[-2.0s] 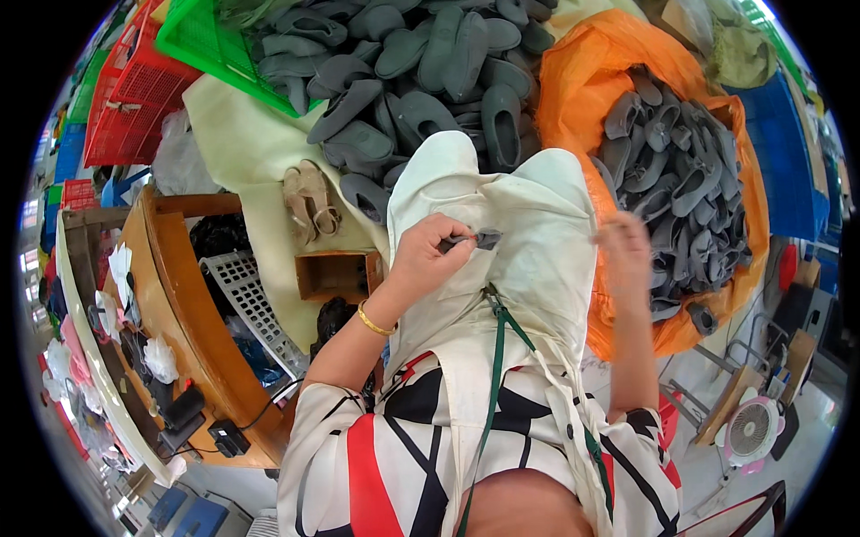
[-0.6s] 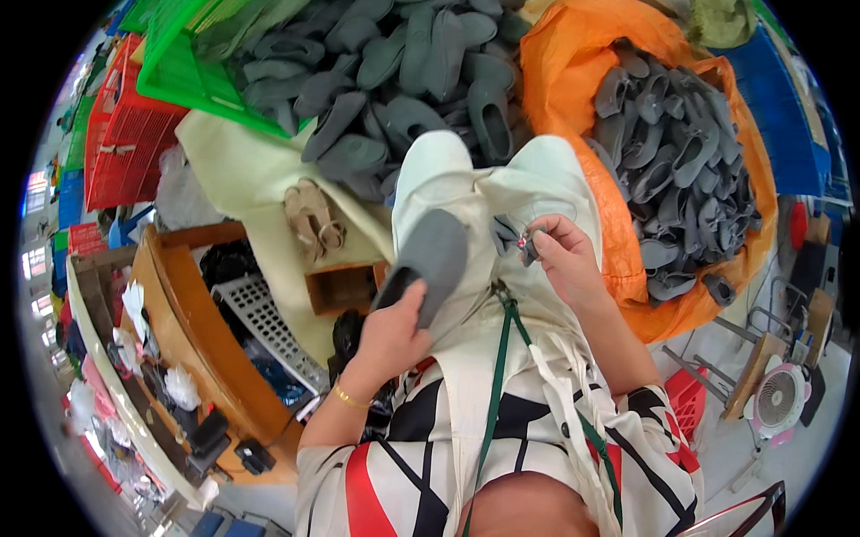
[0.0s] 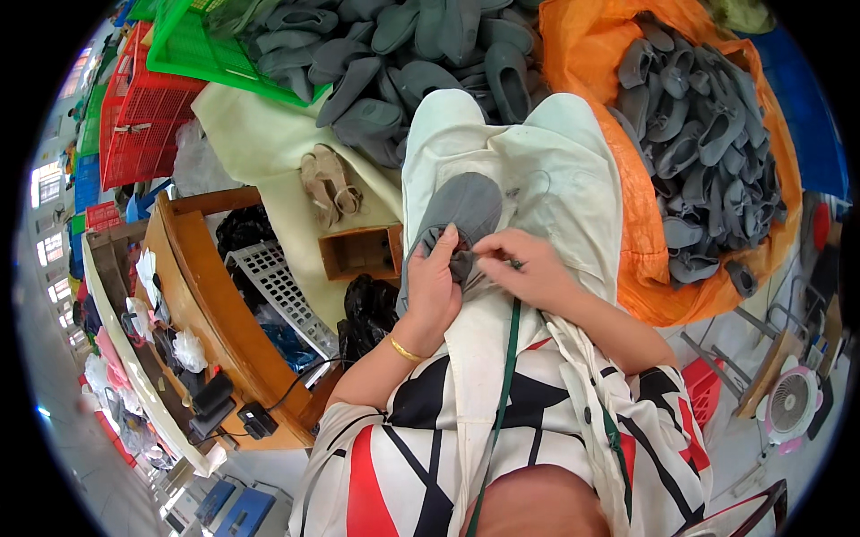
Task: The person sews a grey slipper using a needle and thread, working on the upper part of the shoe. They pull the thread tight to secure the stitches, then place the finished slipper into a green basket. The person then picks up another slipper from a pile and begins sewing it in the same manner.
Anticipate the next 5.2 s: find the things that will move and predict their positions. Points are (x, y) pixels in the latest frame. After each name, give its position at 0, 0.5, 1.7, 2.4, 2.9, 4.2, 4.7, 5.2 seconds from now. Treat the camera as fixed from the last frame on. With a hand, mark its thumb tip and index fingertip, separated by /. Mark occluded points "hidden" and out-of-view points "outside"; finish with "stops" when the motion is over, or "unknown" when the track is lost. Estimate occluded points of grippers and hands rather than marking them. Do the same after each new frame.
grey slipper: (450, 231) (456, 225) (455, 223) (457, 224) (456, 224) (511, 206) stops
grey fabric bow with bead: (450, 252) (450, 241) (455, 239) (457, 238) (456, 239) (518, 221) (507, 222) (502, 229)
sewing needle with thread: (473, 251) (691, 234) (482, 228) (480, 227) (480, 227) (711, 214) (716, 230) (559, 235)
left hand: (449, 230)/(451, 223) (452, 215)/(451, 209) (460, 219)/(457, 211) (461, 222)/(461, 214) (459, 219)/(460, 213) (524, 228)/(522, 217) (523, 232)/(510, 227) (498, 231)/(507, 235)
right hand: (487, 262)/(481, 249) (712, 229)/(707, 225) (495, 235)/(490, 230) (491, 233)/(488, 229) (491, 233)/(487, 226) (731, 215)/(728, 222) (727, 229)/(724, 230) (563, 241)/(559, 235)

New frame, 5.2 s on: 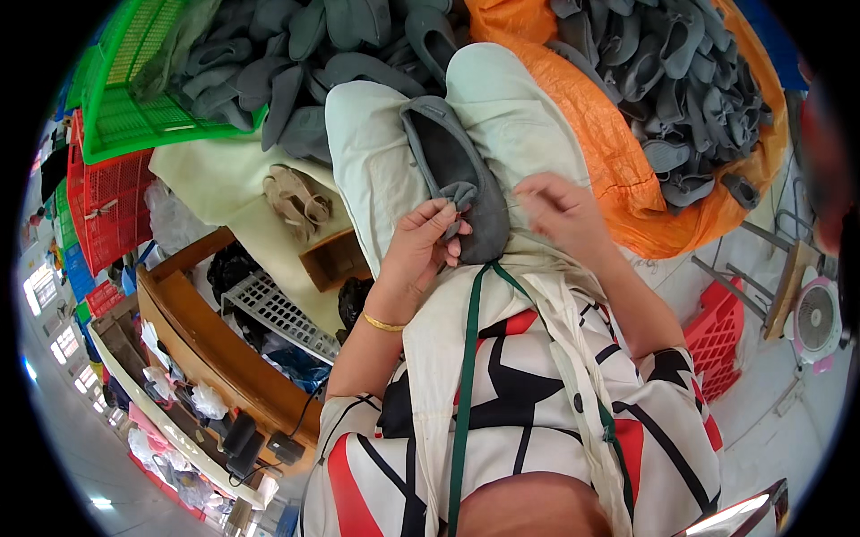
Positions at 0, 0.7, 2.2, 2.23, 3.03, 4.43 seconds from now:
grey fabric bow with bead: (456, 205) (457, 213) (479, 218) (479, 216) (475, 220) (462, 236)
sewing needle with thread: (517, 196) (469, 219) (485, 222) (485, 219) (484, 223) (469, 213)
left hand: (451, 209)/(463, 210) (446, 210)/(464, 210) (470, 226)/(473, 216) (470, 226)/(472, 216) (470, 225)/(466, 218) (466, 241)/(461, 234)
right hand: (524, 201)/(518, 196) (487, 228)/(478, 223) (484, 224)/(491, 231) (484, 224)/(490, 230) (492, 228)/(485, 229) (472, 213)/(473, 211)

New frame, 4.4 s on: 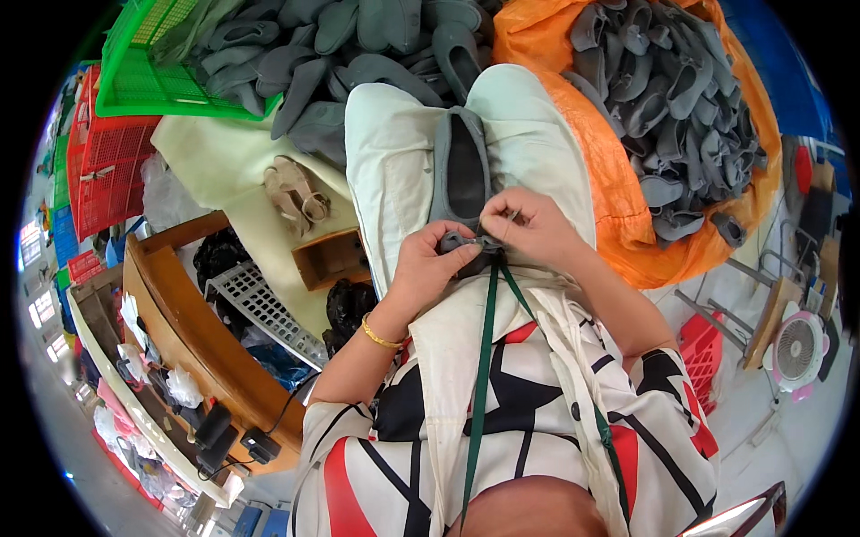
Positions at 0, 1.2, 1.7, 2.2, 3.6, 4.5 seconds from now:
sewing needle with thread: (484, 223) (717, 188) (514, 213) (485, 240) (464, 228) (530, 152)
left hand: (476, 250)/(471, 242) (472, 261)/(472, 249) (470, 260)/(469, 250) (470, 262)/(469, 255) (464, 270)/(475, 254) (467, 258)/(467, 245)
right hand: (487, 223)/(487, 222) (733, 187)/(728, 192) (532, 214)/(523, 212) (501, 242)/(494, 238) (470, 235)/(471, 224) (536, 145)/(537, 164)

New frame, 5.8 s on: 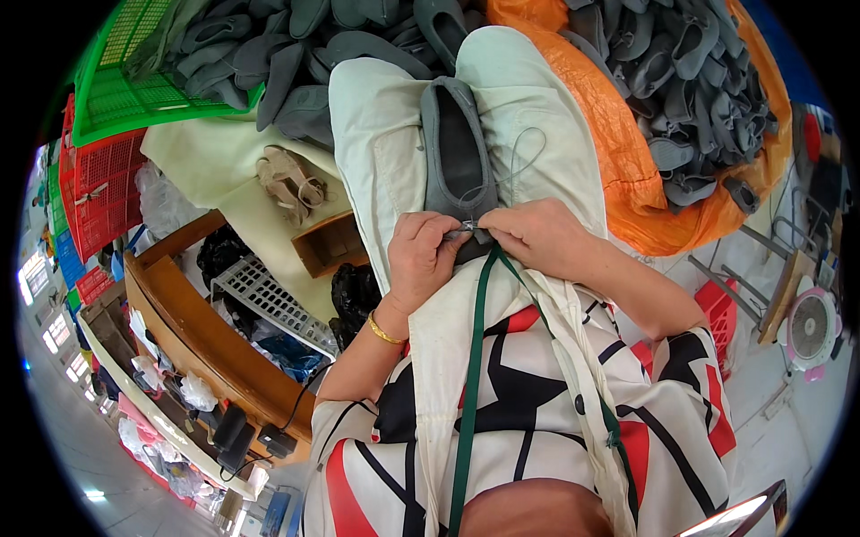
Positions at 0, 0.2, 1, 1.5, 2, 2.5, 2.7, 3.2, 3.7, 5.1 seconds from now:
grey slipper: (458, 164) (458, 165) (457, 162) (456, 163) (453, 166) (460, 166) (459, 165) (455, 165) (458, 165) (357, 162)
grey fabric bow with bead: (469, 226) (469, 226) (465, 225) (469, 232) (472, 231) (472, 229) (472, 228) (470, 224) (472, 226) (321, 193)
sewing needle with thread: (478, 224) (477, 225) (472, 219) (467, 216) (463, 165) (625, 82) (477, 187) (458, 170) (468, 147) (519, 150)
left hand: (461, 237)/(454, 226) (461, 236)/(456, 226) (455, 241)/(457, 225) (455, 248)/(464, 230) (459, 245)/(464, 228) (460, 239)/(466, 222) (457, 237)/(463, 219) (462, 235)/(462, 220) (462, 234)/(463, 221) (271, 175)/(275, 140)
right hand: (497, 233)/(496, 230) (498, 234)/(498, 230) (479, 229)/(489, 220) (469, 217)/(478, 214) (466, 151)/(466, 164) (629, 97)/(627, 90) (510, 197)/(497, 191) (487, 198)/(483, 191) (473, 151)/(486, 150) (539, 155)/(550, 154)

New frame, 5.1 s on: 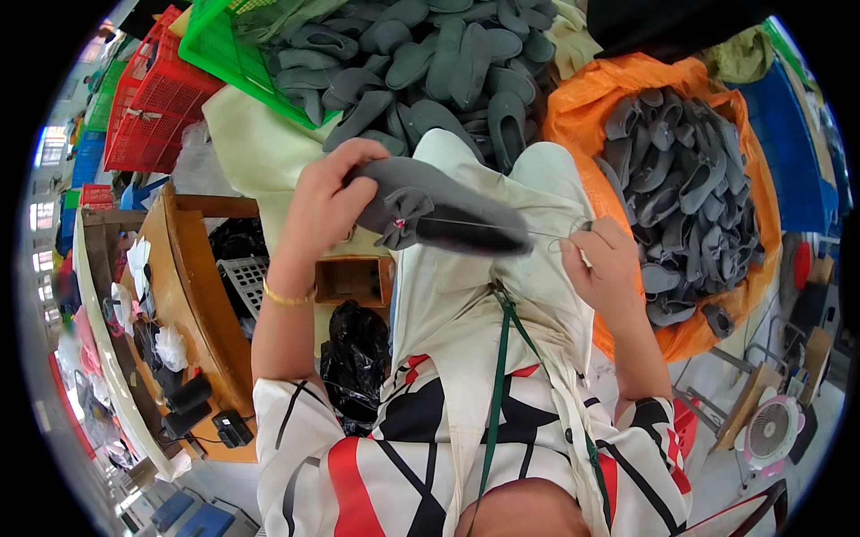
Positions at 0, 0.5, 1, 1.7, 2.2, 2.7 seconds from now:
grey slipper: (437, 208) (455, 238) (450, 237) (451, 238) (455, 237) (460, 242)
grey fabric bow with bead: (400, 220) (439, 216) (446, 224) (441, 222) (442, 212) (443, 225)
sewing needle with thread: (554, 238) (520, 208) (454, 223) (457, 241) (499, 166) (534, 196)
left hand: (369, 187)/(382, 163) (423, 200)/(410, 196) (438, 236)/(428, 224) (439, 228)/(438, 234) (433, 209)/(432, 232) (433, 217)/(421, 240)
right hand: (566, 245)/(574, 245) (523, 214)/(524, 207) (456, 233)/(456, 218) (457, 244)/(467, 234) (504, 152)/(500, 173) (538, 194)/(541, 224)

